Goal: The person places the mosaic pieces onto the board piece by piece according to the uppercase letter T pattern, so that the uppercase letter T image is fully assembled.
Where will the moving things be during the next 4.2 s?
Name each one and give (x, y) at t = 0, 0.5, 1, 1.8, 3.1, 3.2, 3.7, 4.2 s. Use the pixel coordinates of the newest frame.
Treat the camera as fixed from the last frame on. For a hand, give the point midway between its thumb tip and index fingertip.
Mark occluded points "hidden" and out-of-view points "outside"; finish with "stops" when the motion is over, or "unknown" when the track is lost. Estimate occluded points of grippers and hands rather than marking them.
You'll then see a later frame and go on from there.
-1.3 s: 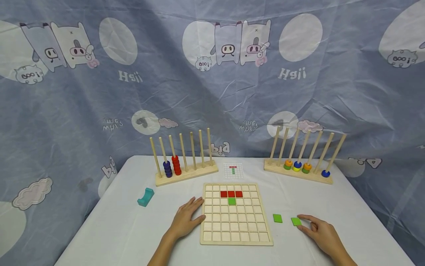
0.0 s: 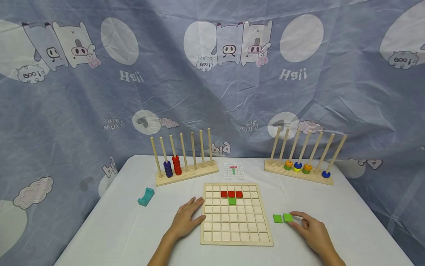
green square mosaic tile: (288, 217) (263, 210) (238, 208) (232, 209) stops
right hand: (294, 218) (270, 211) (244, 209) (239, 209) (239, 210) (239, 210) (259, 212) (283, 216)

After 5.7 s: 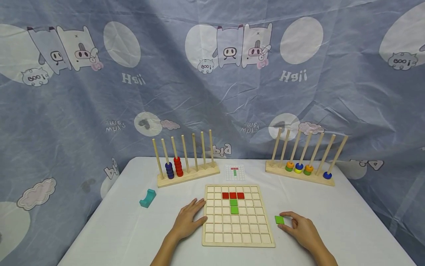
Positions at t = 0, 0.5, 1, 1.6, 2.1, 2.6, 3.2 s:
green square mosaic tile: (280, 219) (279, 220) (281, 218) (274, 214) (248, 213) (235, 216) (235, 218)
right hand: (284, 220) (285, 220) (287, 220) (279, 215) (253, 214) (239, 217) (239, 219)

